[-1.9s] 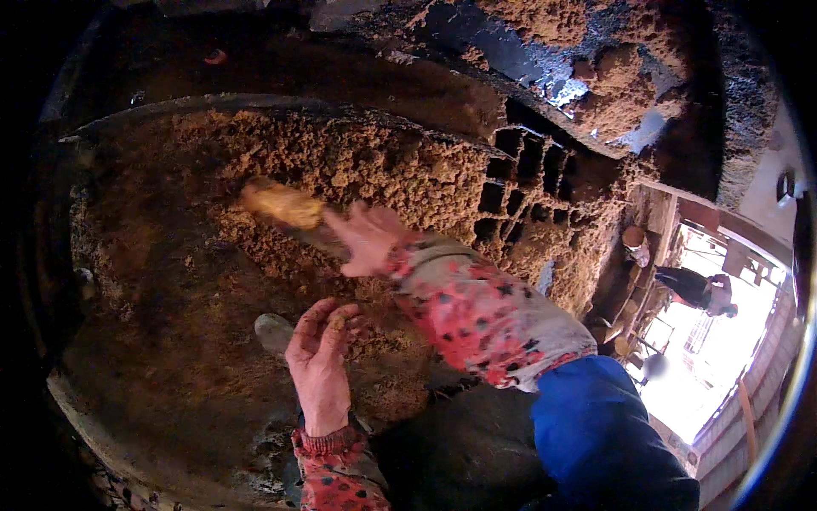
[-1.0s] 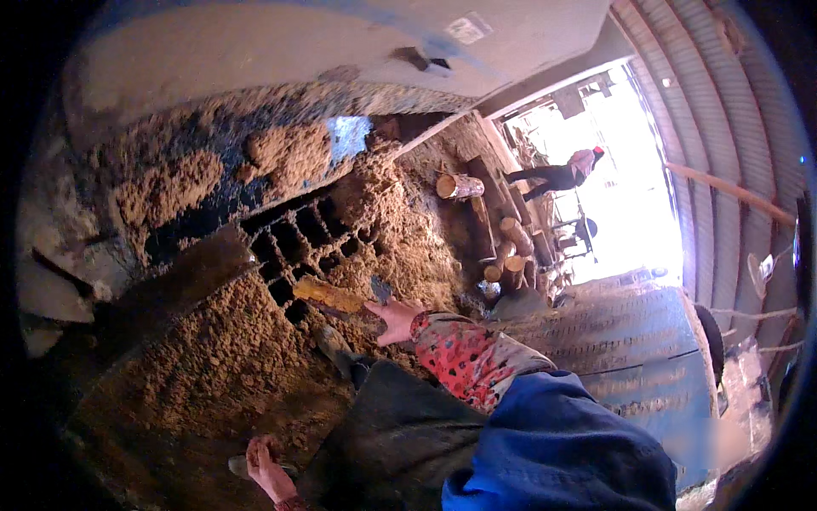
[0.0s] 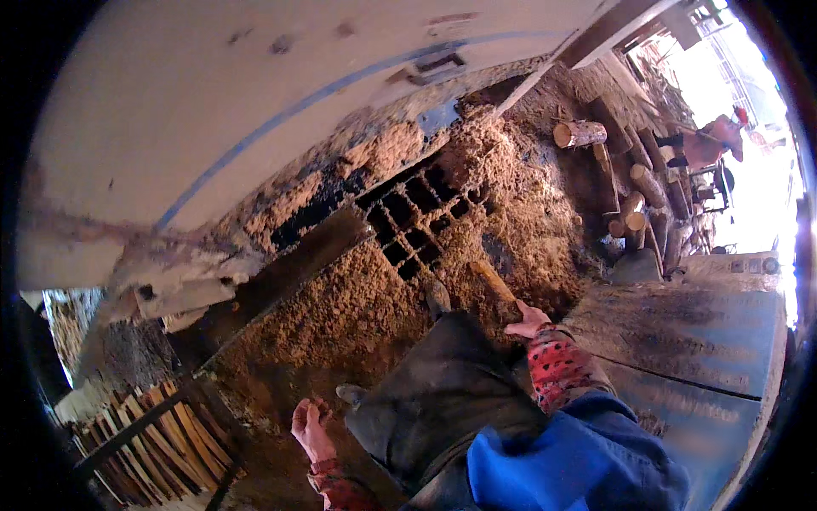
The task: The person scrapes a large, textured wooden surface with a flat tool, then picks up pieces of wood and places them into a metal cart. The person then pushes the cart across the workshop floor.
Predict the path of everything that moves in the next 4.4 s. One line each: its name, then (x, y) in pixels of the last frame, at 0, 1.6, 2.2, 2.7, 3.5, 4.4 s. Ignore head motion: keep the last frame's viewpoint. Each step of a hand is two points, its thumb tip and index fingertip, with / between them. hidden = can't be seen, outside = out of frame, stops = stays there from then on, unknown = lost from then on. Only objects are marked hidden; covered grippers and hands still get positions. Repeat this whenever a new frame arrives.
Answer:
bark-covered wood slab: (504, 294) (362, 300) (361, 318) (319, 311) (504, 299) (491, 255)
left hand: (312, 405)/(309, 400) (345, 333)/(349, 331) (354, 326)/(354, 314) (307, 318)/(315, 311) (355, 346)/(354, 343) (371, 360)/(367, 356)
right hand: (509, 331)/(521, 302) (390, 360)/(395, 310) (416, 394)/(412, 376) (357, 400)/(356, 403) (488, 320)/(489, 318) (479, 283)/(480, 280)

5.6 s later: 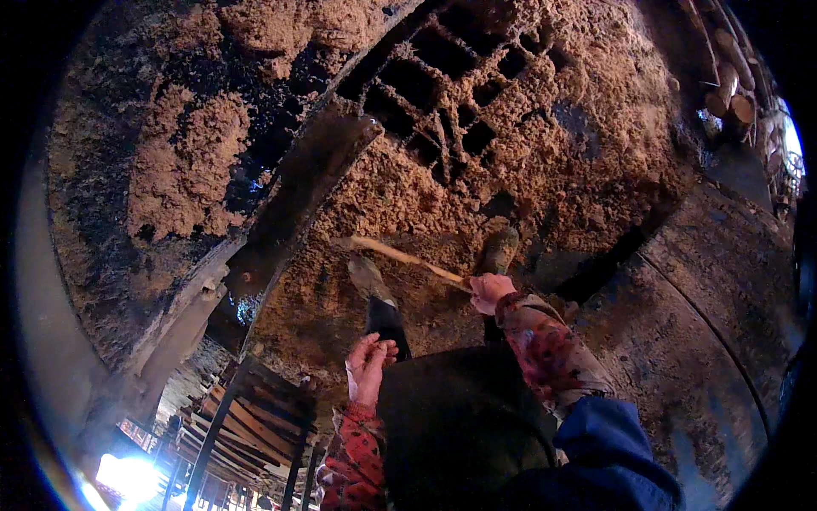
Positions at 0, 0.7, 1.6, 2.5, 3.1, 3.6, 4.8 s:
bark-covered wood slab: (428, 267) (542, 213) (562, 214) (452, 210) (486, 249) (547, 243) (560, 241)
thin flat wood strip: (398, 241) (398, 241) (398, 255) (369, 304) (349, 347) (300, 451) (359, 468)
left hand: (381, 345)/(380, 335) (389, 289)/(388, 288) (384, 251)/(382, 254) (358, 294)/(364, 287) (366, 348)/(354, 328) (300, 428)/(288, 415) (358, 457)/(359, 452)
right hand: (478, 296)/(477, 283) (529, 271)/(529, 266) (543, 258)/(550, 252) (471, 271)/(478, 258) (524, 322)/(528, 305) (576, 317)/(585, 297) (605, 313)/(613, 300)

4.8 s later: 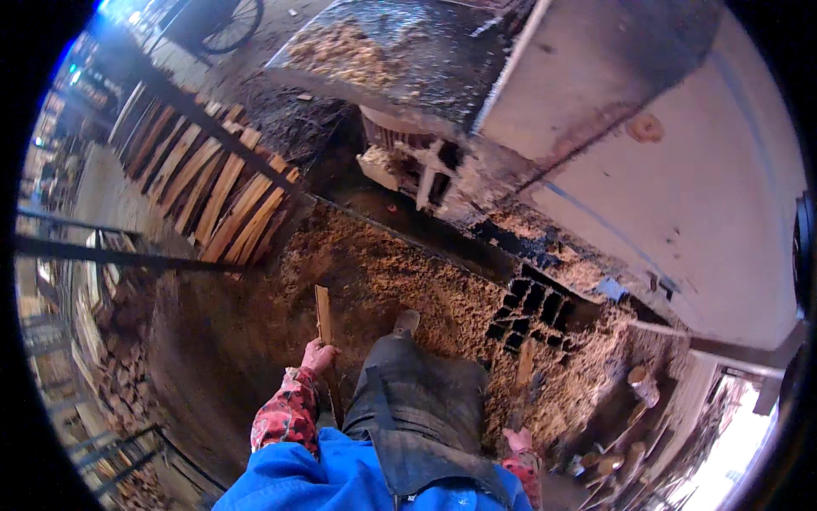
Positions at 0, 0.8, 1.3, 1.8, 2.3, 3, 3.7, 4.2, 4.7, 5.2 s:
bark-covered wood slab: (522, 390) (498, 322) (444, 295) (325, 275) (247, 297) (185, 295) (160, 235) (163, 232) (105, 187) (87, 207)
thin flat wood strip: (328, 354) (350, 424) (328, 430) (333, 446) (313, 437) (231, 433) (151, 344) (117, 287) (91, 218) hidden
left hand: (333, 348)/(335, 347) (355, 422)/(353, 418) (328, 427)/(329, 424) (332, 443)/(334, 439) (323, 434)/(325, 431) (229, 428)/(231, 427) (166, 370)/(169, 370) (114, 285)/(115, 282) (91, 223)/(97, 219) (88, 213)/(98, 208)
right hand: (504, 430)/(508, 431) (519, 362)/(523, 358) (480, 332)/(486, 328) (371, 289)/(371, 279) (282, 301)/(280, 287) (204, 309)/(207, 296) (175, 272)/(179, 264) (162, 282)/(174, 272) (106, 241)/(120, 226) (92, 253)/(105, 245)

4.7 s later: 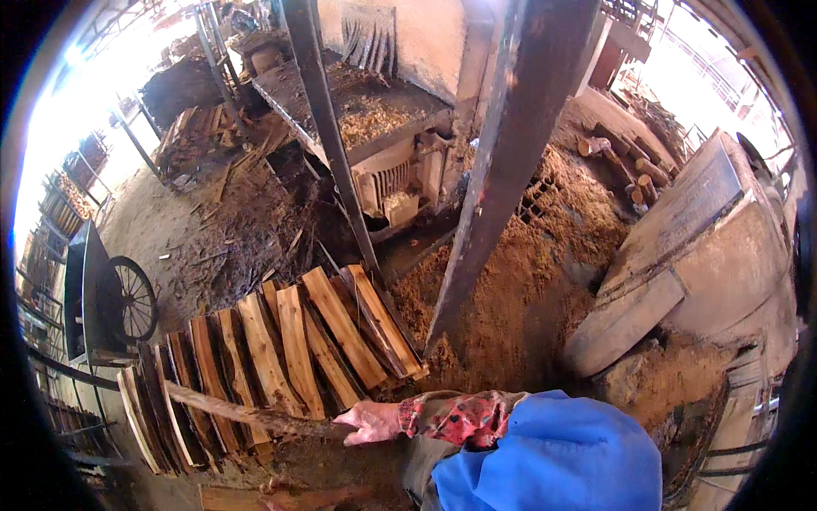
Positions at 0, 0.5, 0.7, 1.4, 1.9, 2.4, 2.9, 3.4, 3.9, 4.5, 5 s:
bark-covered wood slab: (262, 416) (246, 500) (254, 497) outside outside (261, 504) outside outside outside outside outside
left hand: (280, 499)/(277, 491) (256, 506)/(258, 488) (259, 507)/(262, 489) outside/(270, 505) outside (260, 502)/(263, 498) (245, 510)/(248, 510) outside outside outside outside
right hand: (348, 447)/(333, 424) outside/(331, 488) (339, 510)/(336, 483) (480, 180)/(498, 155) (505, 167)/(507, 157) (569, 148)/(560, 152) (427, 280)/(459, 249) (348, 338)/(365, 319) (328, 326)/(336, 307) (217, 406)/(206, 381) (226, 410)/(218, 379)

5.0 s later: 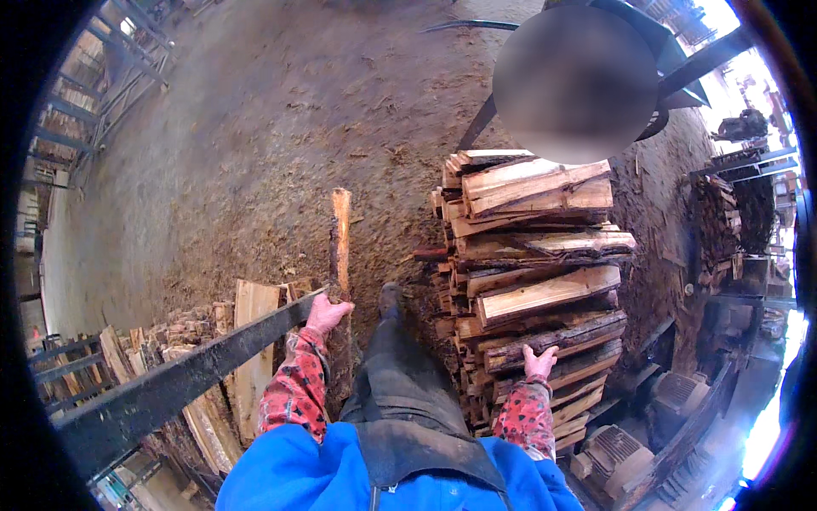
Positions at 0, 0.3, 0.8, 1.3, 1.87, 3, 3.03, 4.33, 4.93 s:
bark-covered wood slab: (340, 291) (344, 288) (322, 274) (301, 224) (343, 128) (261, 74) (259, 75) outside outside
left hand: (350, 307)/(347, 302) (353, 305)/(348, 297) (325, 292)/(322, 288) (309, 229)/(302, 225) (348, 128)/(336, 124) (266, 73)/(265, 80) (264, 74)/(263, 80) outside/(369, 4) outside
right hand: (525, 347)/(558, 348) (523, 351)/(557, 351) (513, 345)/(551, 344) (508, 345)/(545, 351) (509, 354)/(535, 364) (481, 129)/(520, 158) (485, 126)/(521, 155) (483, 142)/(491, 158) (489, 168)/(485, 181)

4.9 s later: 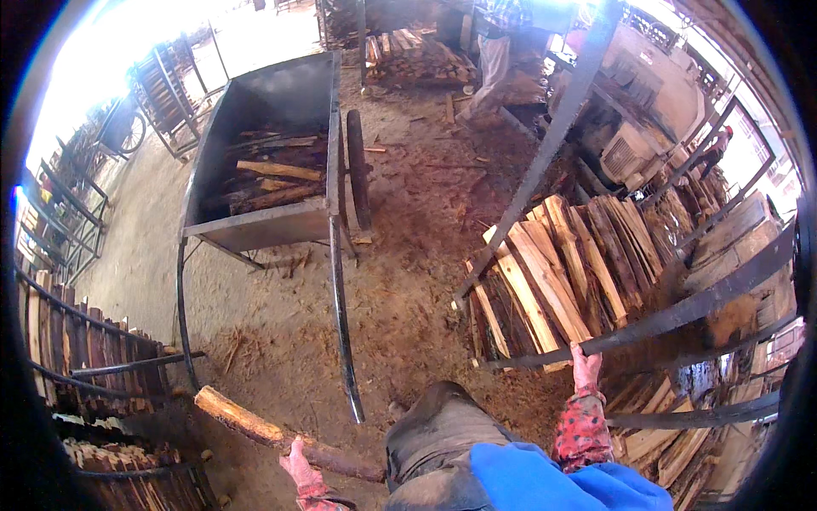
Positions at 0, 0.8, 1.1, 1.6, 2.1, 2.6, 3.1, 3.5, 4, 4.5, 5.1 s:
bark-covered wood slab: (287, 441) (298, 325) (316, 294) (305, 255) (273, 179) hidden hidden hidden hidden hidden hidden
left hand: (297, 440)/(289, 439) (307, 327)/(299, 326) (326, 295)/(319, 292) (317, 252)/(308, 254) (274, 170)/(278, 174) (298, 177)/(291, 182) (317, 183)/(313, 190) (323, 187)/(318, 194) (322, 190)/(318, 197) (328, 180)/(320, 189) (383, 139)/(380, 145)
right hand: (574, 344)/(581, 344) (571, 364)/(585, 358) (565, 367)/(577, 364) (518, 384)/(522, 391) (495, 361)/(495, 364) (474, 320)/(478, 330) (478, 308)/(478, 318) (468, 303)/(466, 315) (454, 287)/(457, 298) (477, 217)/(479, 227) (489, 166)/(492, 174)

